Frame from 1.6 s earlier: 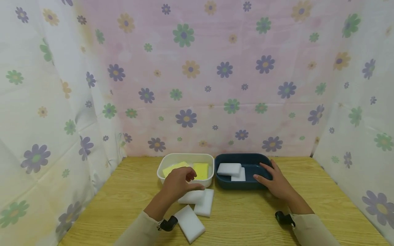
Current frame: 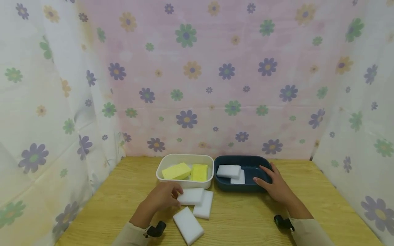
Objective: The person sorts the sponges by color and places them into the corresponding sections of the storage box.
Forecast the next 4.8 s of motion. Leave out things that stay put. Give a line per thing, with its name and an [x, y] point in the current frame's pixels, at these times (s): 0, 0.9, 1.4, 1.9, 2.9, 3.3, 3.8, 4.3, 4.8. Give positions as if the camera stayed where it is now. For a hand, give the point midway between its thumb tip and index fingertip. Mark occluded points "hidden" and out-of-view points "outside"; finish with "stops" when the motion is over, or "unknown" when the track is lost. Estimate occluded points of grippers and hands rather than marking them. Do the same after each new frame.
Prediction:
white sponge: [191, 196] [193, 198] [199, 202] [202, 202] [209, 202] [209, 194] [216, 186] [222, 175] [226, 172]
left hand: [178, 200] [179, 201] [183, 199] [189, 204] [195, 199] [195, 193] [202, 184] [208, 171] [213, 169]

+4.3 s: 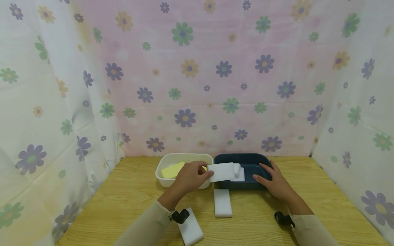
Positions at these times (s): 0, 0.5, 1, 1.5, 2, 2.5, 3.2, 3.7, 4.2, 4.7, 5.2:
white sponge: [221, 172] [225, 170] [229, 172] [232, 170] [235, 172] [234, 171] [229, 171] stops
left hand: [208, 170] [212, 167] [216, 167] [219, 169] [226, 170] [225, 171] [215, 179] [213, 193] [215, 201] stops

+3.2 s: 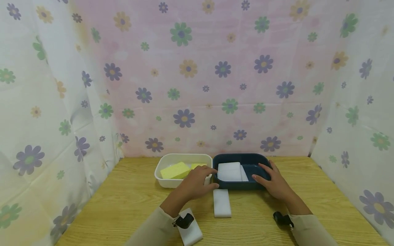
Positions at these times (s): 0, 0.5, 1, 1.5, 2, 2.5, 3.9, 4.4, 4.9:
white sponge: [222, 203] [222, 203] [222, 203] [222, 203] [222, 204] [225, 201] [236, 176] [239, 171] [237, 166]
left hand: [214, 179] [212, 193] [214, 202] [213, 204] [214, 203] [216, 201] [225, 178] [228, 174] [228, 168]

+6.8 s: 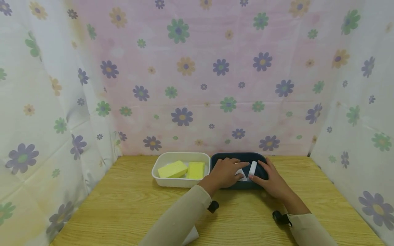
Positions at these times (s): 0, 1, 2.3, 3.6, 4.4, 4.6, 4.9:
white sponge: [192, 235] [192, 235] [192, 235] [192, 235] [177, 226] [180, 225] [186, 220]
left hand: [243, 170] [239, 174] [215, 169] [179, 204] [176, 214] [177, 215] [180, 212]

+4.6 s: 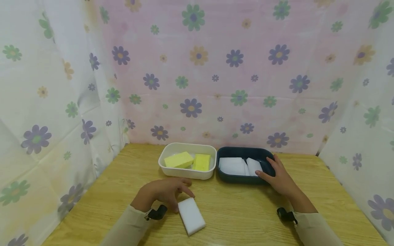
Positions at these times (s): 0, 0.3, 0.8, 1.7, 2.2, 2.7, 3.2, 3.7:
white sponge: [191, 216] [198, 211] [207, 197] [225, 176] [232, 161] stops
left hand: [182, 205] [186, 203] [190, 197] [207, 183] [218, 171] [221, 170] [223, 170] [228, 165]

